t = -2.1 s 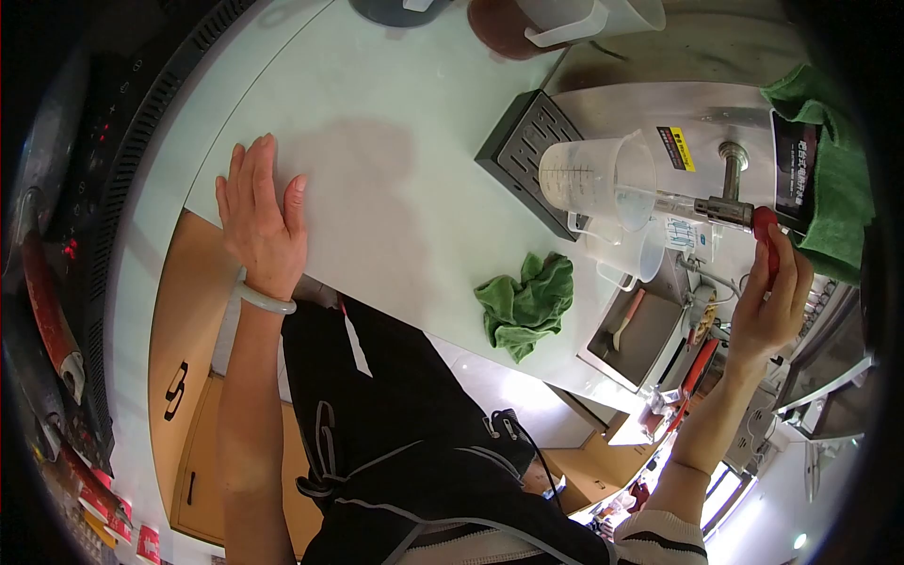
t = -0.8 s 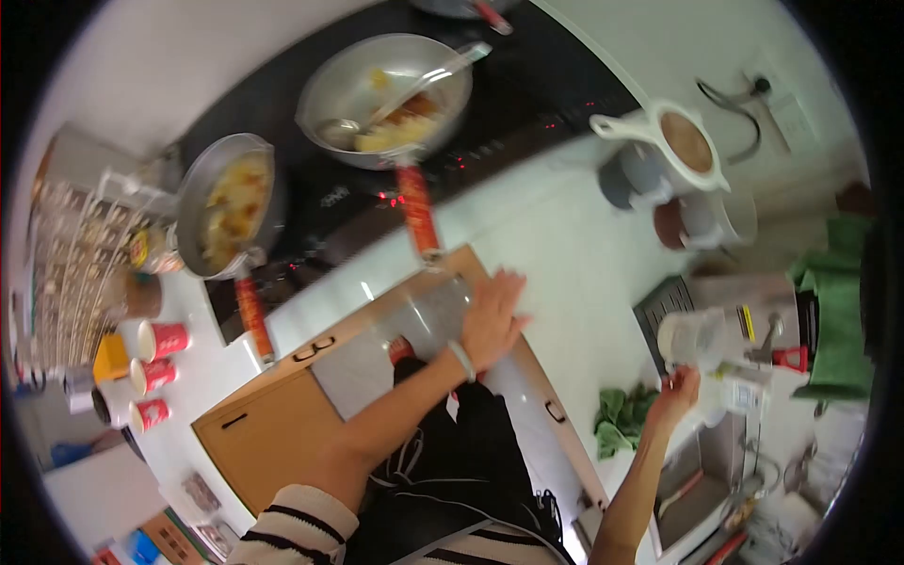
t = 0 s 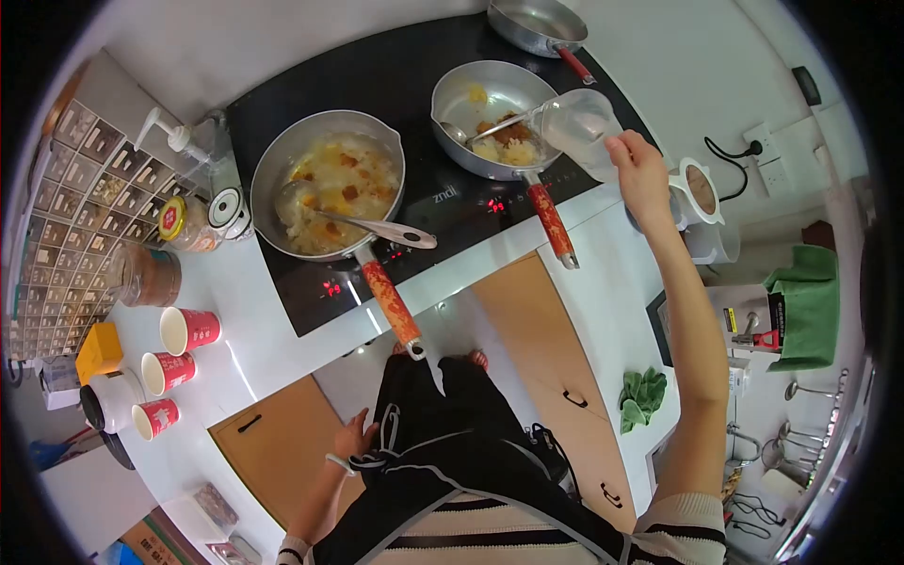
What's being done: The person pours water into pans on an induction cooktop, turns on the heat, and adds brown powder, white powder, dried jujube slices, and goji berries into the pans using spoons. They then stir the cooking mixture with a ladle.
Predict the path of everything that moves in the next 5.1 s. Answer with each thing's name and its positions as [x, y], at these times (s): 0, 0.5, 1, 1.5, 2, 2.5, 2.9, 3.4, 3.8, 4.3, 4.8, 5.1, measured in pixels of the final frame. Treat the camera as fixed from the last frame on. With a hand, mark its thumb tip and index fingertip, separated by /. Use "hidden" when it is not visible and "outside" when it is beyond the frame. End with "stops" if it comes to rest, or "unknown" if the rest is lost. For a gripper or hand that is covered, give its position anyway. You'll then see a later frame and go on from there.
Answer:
clear plastic measuring jug: [579, 127] [576, 115] [646, 110] [699, 331] hidden hidden hidden hidden hidden hidden hidden hidden
clear jar of brown powder: [145, 275] [145, 275] [145, 275] [145, 275] [145, 275] [146, 271] [100, 285] [214, 256] [239, 259] [242, 256] [245, 248] [251, 251]
long metal spoon for brown powder: hidden hidden hidden hidden hidden hidden [76, 321] [124, 270] [181, 260] [203, 224] [220, 205] [219, 219]
left hand: [377, 426]/[365, 408] [360, 430]/[349, 414] [371, 426]/[359, 412] [388, 454]/[372, 440] [200, 448]/[197, 432] [89, 346]/[109, 339] [78, 336]/[90, 296] [133, 317]/[156, 273] [154, 323]/[176, 278] [158, 321]/[182, 278] [163, 307]/[188, 266] [166, 304]/[189, 266]
right hand: [610, 139]/[616, 151] [570, 133]/[581, 134] [646, 179]/[648, 175] [696, 346]/[689, 342] [496, 297]/[489, 235] [132, 269]/[140, 251] [54, 305]/[62, 265] [131, 285]/[127, 259] [186, 242]/[191, 248] [221, 177]/[222, 192] [241, 159]/[241, 175] [233, 189]/[233, 202]

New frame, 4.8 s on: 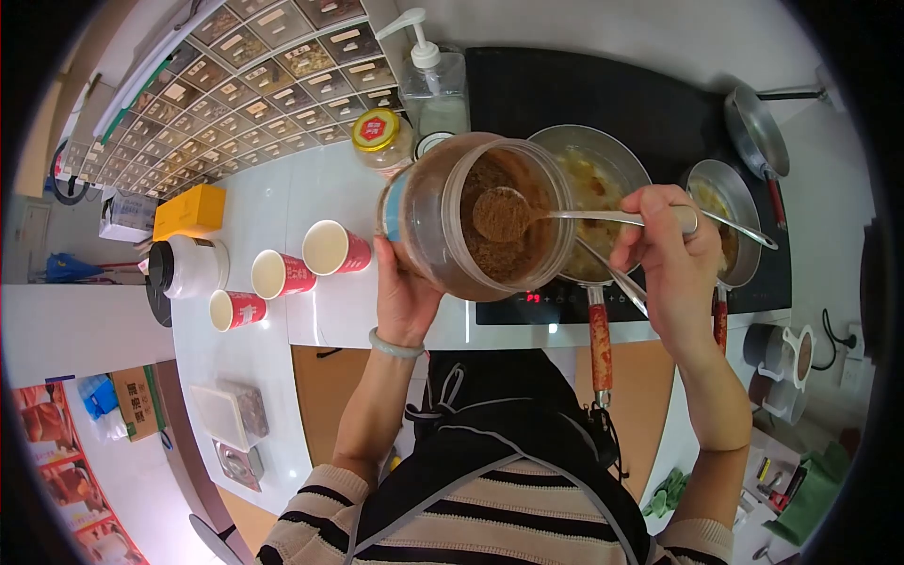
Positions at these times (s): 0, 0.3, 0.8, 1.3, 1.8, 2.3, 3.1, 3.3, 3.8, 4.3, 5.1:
clear jar of brown powder: [476, 218] [481, 223] [481, 220] [463, 213] [418, 205] [421, 207] [467, 230] [467, 231] [471, 229] stops
long metal spoon for brown powder: [582, 215] [568, 224] [584, 211] [636, 194] [686, 195] [691, 194] [546, 229] [569, 215] [581, 209] stops
left hand: [369, 239]/[415, 207] [374, 237]/[415, 206] [377, 235]/[418, 205] [368, 231]/[406, 202] [355, 235]/[380, 209] [361, 236]/[387, 210] [367, 243]/[405, 210] [367, 245]/[405, 213] unknown
right hand: [647, 203]/[624, 207] [610, 214]/[592, 219] [644, 200]/[622, 207] [708, 190]/[684, 190] [736, 208]/[718, 202] [709, 223]/[705, 211] [566, 252]/[568, 236] [598, 206]/[583, 210] [631, 196]/[610, 203] [622, 204]/[604, 207] [644, 194]/[621, 200]

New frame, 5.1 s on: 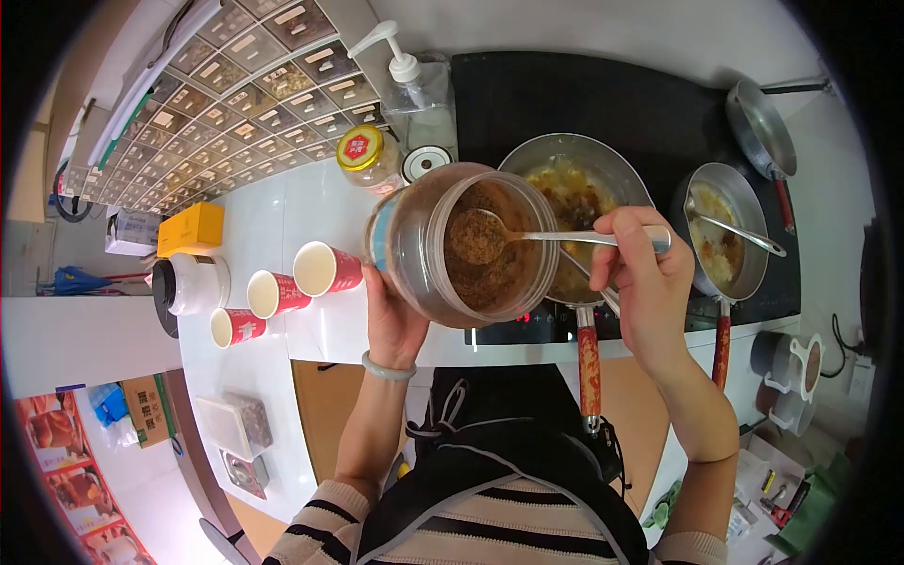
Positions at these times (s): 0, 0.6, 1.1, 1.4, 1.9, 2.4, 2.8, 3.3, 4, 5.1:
clear jar of brown powder: [460, 246] [430, 237] [469, 237] [556, 234] [673, 208] [720, 192] [713, 166] [695, 153] [251, 164] [296, 187]
long metal spoon for brown powder: [561, 236] [686, 229] [727, 293] [684, 316] [791, 258] [831, 257] [815, 276] [832, 216] hidden hidden
left hand: [357, 267]/[400, 235] [346, 272]/[380, 239] [353, 260]/[397, 222] [416, 223]/[476, 190] [611, 175]/[637, 168] [700, 170]/[703, 173] [701, 151]/[694, 155] [636, 143]/[646, 141] [218, 201]/[255, 187] [181, 297]/[162, 312]
right hand: [626, 219]/[601, 225] [717, 251]/[707, 240] [761, 352]/[752, 329] [685, 351]/[697, 336] [823, 263]/[808, 259] [853, 271]/[844, 265] [825, 293]/[821, 286] unknown

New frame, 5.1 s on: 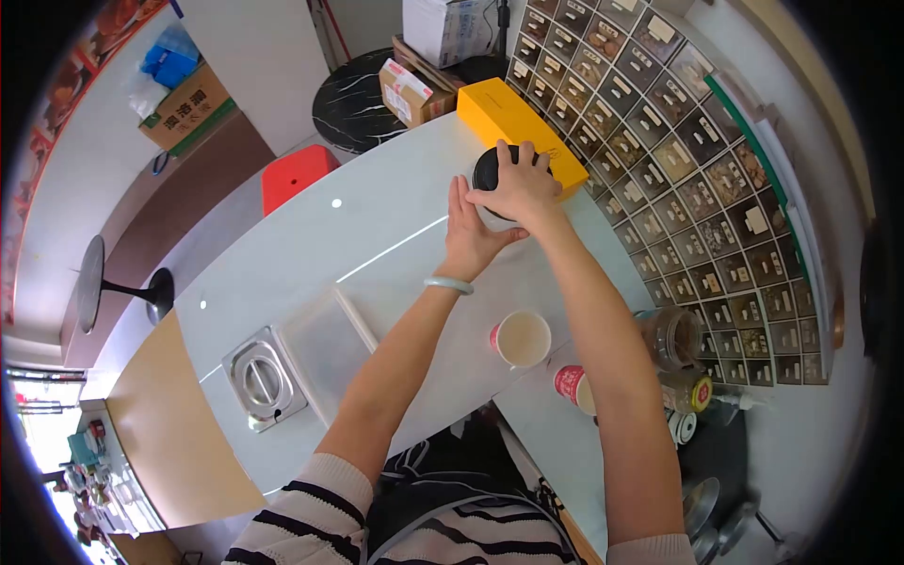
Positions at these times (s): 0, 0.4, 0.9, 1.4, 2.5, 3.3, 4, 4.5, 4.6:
large clear jar of white powder: [500, 206] [513, 197] [505, 204] [605, 263] [680, 496] [662, 475] [656, 479] [658, 490] [659, 487]
black round jar lid: [501, 169] [554, 162] [578, 275] stops
large powder-coated spoon: hidden [508, 173] [508, 173] [508, 173] [671, 498] [690, 512] [658, 538] [649, 478] [652, 479]
left hand: [523, 235]/[457, 180] [517, 233]/[462, 174] [445, 201]/[447, 215] [504, 225]/[543, 219] [690, 518]/[691, 489] [673, 500]/[670, 470] [664, 505]/[662, 475] [665, 518]/[665, 486] [668, 518]/[664, 482]
right hand: [472, 198]/[507, 146] [534, 177]/[555, 122] [538, 200]/[553, 185] [687, 323]/[733, 269] [714, 556]/[709, 555] [729, 553]/[726, 549] outside [711, 539]/[705, 537] [719, 540]/[712, 537]

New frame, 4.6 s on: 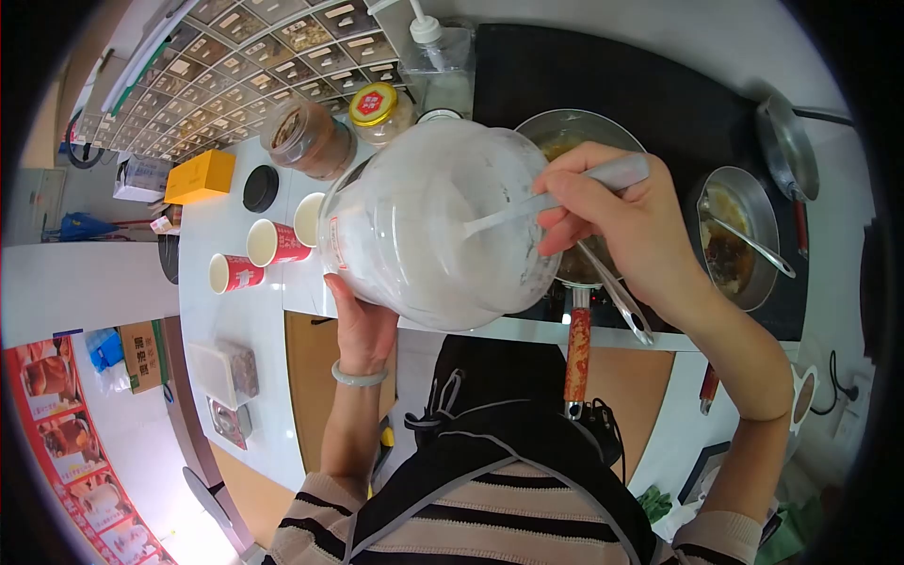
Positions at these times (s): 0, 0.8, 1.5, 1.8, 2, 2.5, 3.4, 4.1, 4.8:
large clear jar of white powder: [441, 223] [446, 201] [462, 225] [450, 223] [451, 221] [446, 207] [459, 228] [450, 199] [428, 162]
large powder-coated spoon: [525, 209] [654, 170] [573, 199] [532, 214] [548, 207] [657, 168] [513, 227] [565, 188] [618, 227]
left hand: [322, 275]/[352, 230] [331, 249]/[369, 218] [333, 271]/[368, 226] [333, 275]/[363, 231] [333, 273]/[364, 232] [333, 261]/[367, 227] [334, 288]/[367, 236] [323, 238]/[364, 204] [299, 201]/[342, 173]
right hand: [558, 176]/[540, 190] [732, 151]/[715, 156] [552, 253]/[545, 243] [586, 177]/[572, 193] [608, 168]/[592, 183] [741, 158]/[721, 161] [564, 220]/[553, 232] [638, 143]/[620, 160] [674, 283]/[678, 254]

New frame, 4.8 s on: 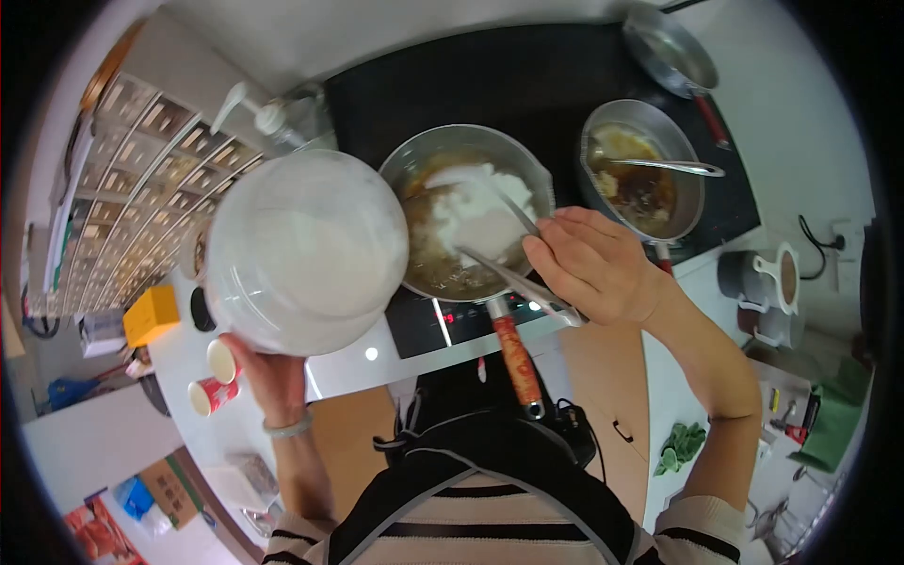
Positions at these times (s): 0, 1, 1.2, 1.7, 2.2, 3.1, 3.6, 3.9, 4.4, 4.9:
large clear jar of white powder: [307, 251] [601, 80] [589, 77] [577, 70] [605, 84] [592, 92] [562, 62] [529, 56] [95, 372] [135, 353]
large powder-coated spoon: [520, 215] [722, 105] [749, 113] [741, 176] [744, 156] [746, 117] [725, 182] [775, 131] [88, 316] [168, 303]
left hand: [217, 335]/[245, 290] [509, 34]/[515, 63] [507, 34]/[509, 62] [520, 25]/[504, 54] [547, 33]/[536, 60] [520, 42]/[522, 71] [477, 30]/[477, 58] [370, 89]/[442, 82] [105, 432]/[114, 373] [133, 397]/[145, 371]
right hand: [560, 267]/[545, 242] [741, 87]/[725, 93] [764, 99]/[749, 104] [739, 216]/[734, 206] [719, 144]/[724, 129] [761, 107]/[747, 111] [731, 228]/[724, 214] [818, 190]/[807, 165] [99, 387]/[80, 294] [202, 333]/[188, 297]

